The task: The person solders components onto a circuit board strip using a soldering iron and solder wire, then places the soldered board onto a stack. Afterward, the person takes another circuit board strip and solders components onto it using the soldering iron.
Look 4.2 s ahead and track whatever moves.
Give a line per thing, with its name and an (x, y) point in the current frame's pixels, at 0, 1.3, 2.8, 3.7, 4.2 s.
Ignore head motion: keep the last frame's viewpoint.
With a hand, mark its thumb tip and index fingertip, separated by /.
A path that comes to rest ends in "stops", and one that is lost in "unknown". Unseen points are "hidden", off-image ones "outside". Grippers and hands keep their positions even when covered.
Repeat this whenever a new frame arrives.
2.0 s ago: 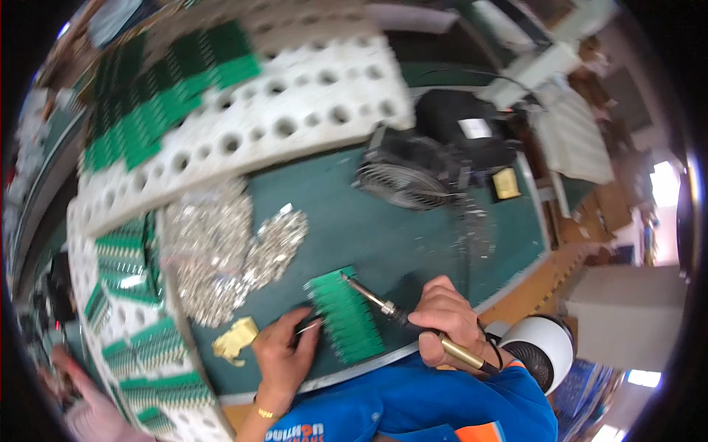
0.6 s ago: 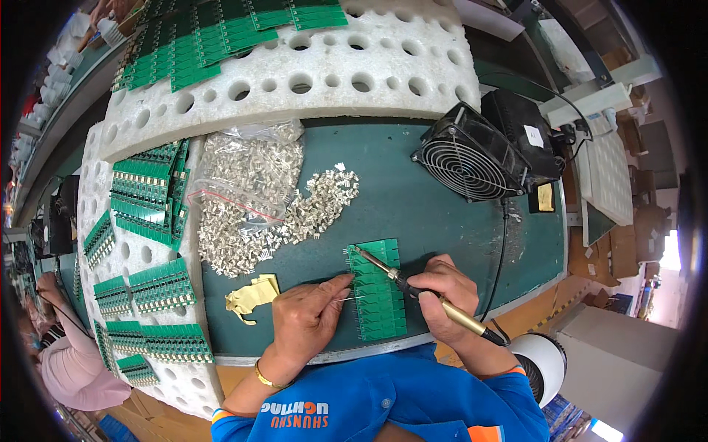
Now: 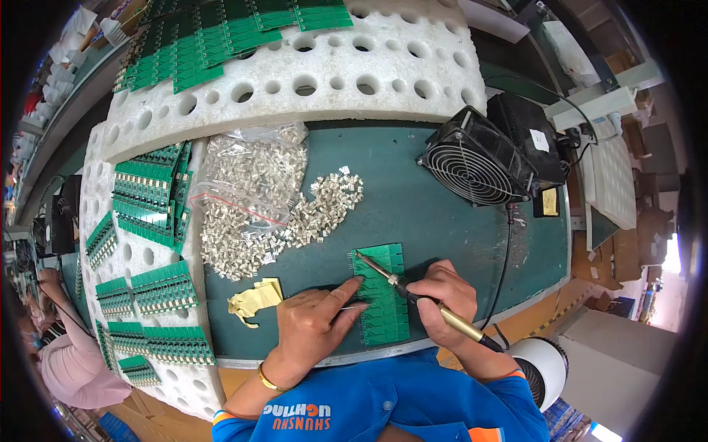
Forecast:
soldering iron with gold handle: (426, 302) (433, 302) (443, 308) (431, 338) (427, 335)
thin solder wire: (353, 307) (361, 311) (311, 283) (334, 311) (337, 311)
left hand: (361, 308)/(357, 280) (366, 314)/(364, 286) (301, 301)/(309, 301) (331, 318)/(327, 322) (335, 319)/(331, 325)
right hand: (412, 300)/(414, 287) (421, 302)/(425, 291) (434, 309)/(436, 296) (417, 336)/(422, 324) (415, 334)/(419, 323)

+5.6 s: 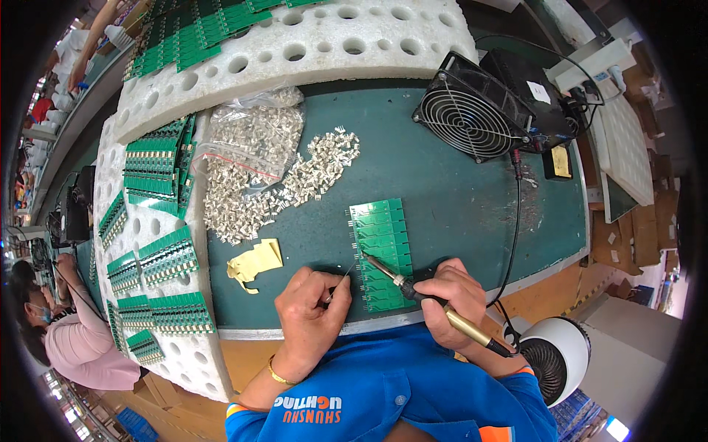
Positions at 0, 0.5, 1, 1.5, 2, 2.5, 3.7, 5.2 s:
soldering iron with gold handle: (431, 303) (429, 311) (426, 316) (426, 316) (428, 317) (428, 311) (422, 314) (433, 313)
right hand: (418, 301)/(421, 287) (415, 311)/(420, 295) (410, 320)/(417, 300) (408, 324)/(416, 301) (411, 326)/(418, 302) (412, 315)/(417, 296) (408, 318)/(412, 301) (423, 310)/(424, 298)

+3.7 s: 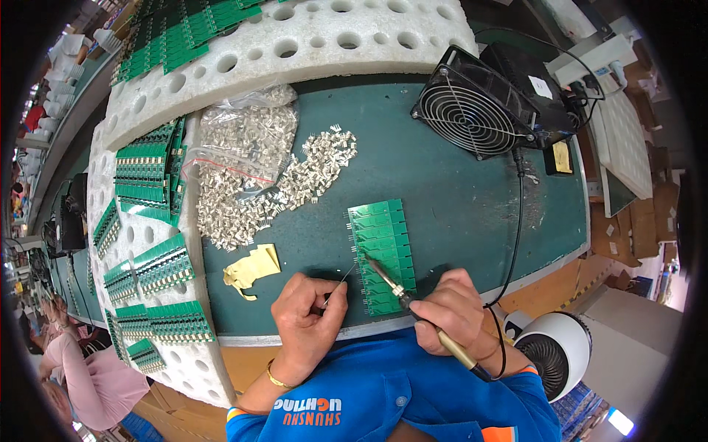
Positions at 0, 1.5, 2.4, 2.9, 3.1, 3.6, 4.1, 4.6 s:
soldering iron with gold handle: (425, 317) (436, 316) (440, 310) (432, 323) (430, 326) (430, 326) (424, 333) (425, 334)
right hand: (411, 321)/(415, 304) (426, 312)/(427, 301) (427, 307)/(429, 296) (420, 320)/(422, 309) (418, 324)/(420, 312) (419, 327)/(422, 312) (404, 345)/(415, 317) (406, 347)/(415, 319)

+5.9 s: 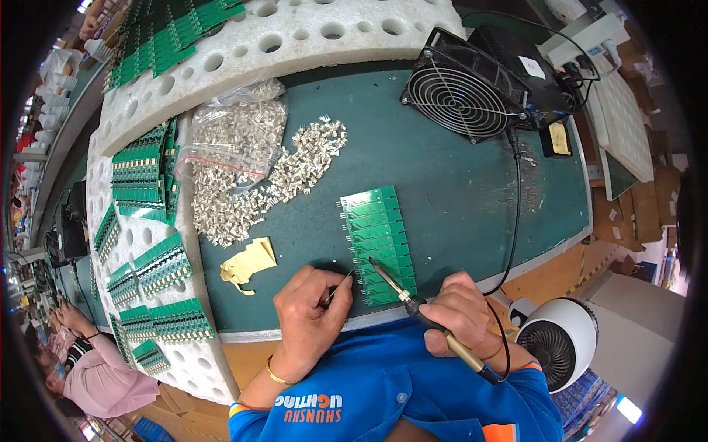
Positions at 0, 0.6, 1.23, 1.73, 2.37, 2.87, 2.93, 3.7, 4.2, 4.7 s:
soldering iron with gold handle: (431, 323) (440, 309) (437, 319) (434, 319) (437, 313) (440, 317) (439, 317) (435, 313) (433, 319) (432, 319)
thin solder wire: (350, 274) (339, 272) (348, 282) (348, 281) (325, 268) (336, 279) (338, 279) (346, 281) (351, 283) (352, 280)
left hand: (348, 282)/(343, 286) (333, 277)/(328, 277) (343, 290)/(337, 294) (344, 289)/(338, 293) (319, 279)/(312, 286) (333, 284)/(325, 292) (335, 284)/(327, 291) (342, 287)/(336, 294) (346, 288)/(342, 294) (348, 284)/(345, 293)
right hand: (415, 335)/(422, 308) (428, 311)/(432, 295) (424, 314)/(427, 304) (421, 316)/(424, 306) (426, 310)/(430, 300) (425, 310)/(431, 303) (424, 309)/(429, 303) (420, 308)/(425, 300) (418, 312)/(423, 303) (418, 315)/(421, 303)

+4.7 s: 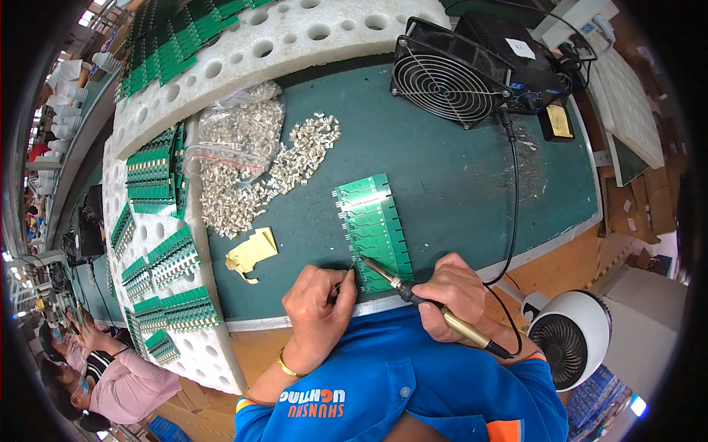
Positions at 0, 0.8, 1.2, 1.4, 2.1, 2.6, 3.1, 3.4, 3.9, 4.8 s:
soldering iron with gold handle: (429, 306) (430, 313) (423, 321) (422, 322) (432, 303) (438, 295) (441, 287) (450, 287) (446, 301) (432, 314)
thin solder wire: (352, 269) (353, 271) (356, 270) (355, 269) (344, 267) (348, 266) (352, 265) (331, 270) (347, 275) (355, 278)
right hand: (415, 302)/(418, 290) (412, 315)/(418, 297) (402, 337)/(413, 305) (401, 341)/(413, 307) (418, 309)/(423, 290) (423, 292)/(427, 282) (431, 281)/(432, 275) (442, 280)/(443, 273) (438, 295)/(437, 287) (419, 315)/(424, 298)

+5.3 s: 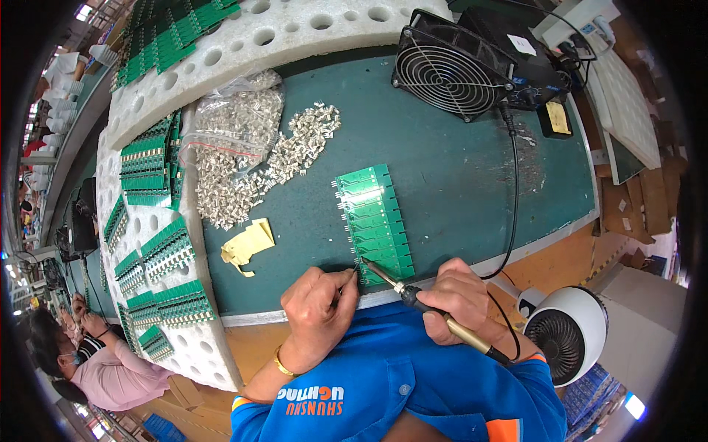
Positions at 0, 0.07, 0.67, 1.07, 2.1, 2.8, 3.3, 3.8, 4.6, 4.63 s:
thin solder wire: (355, 272) (355, 272) (357, 273) (357, 274) hidden (331, 269) stops
right hand: (416, 312)/(421, 295) (417, 313)/(421, 295) (412, 323)/(419, 300) (407, 336)/(417, 308) (407, 343)/(417, 309) (422, 308)/(426, 293) (423, 307)/(424, 295) (414, 320)/(420, 303) (423, 320)/(427, 306) (424, 317)/(428, 304)

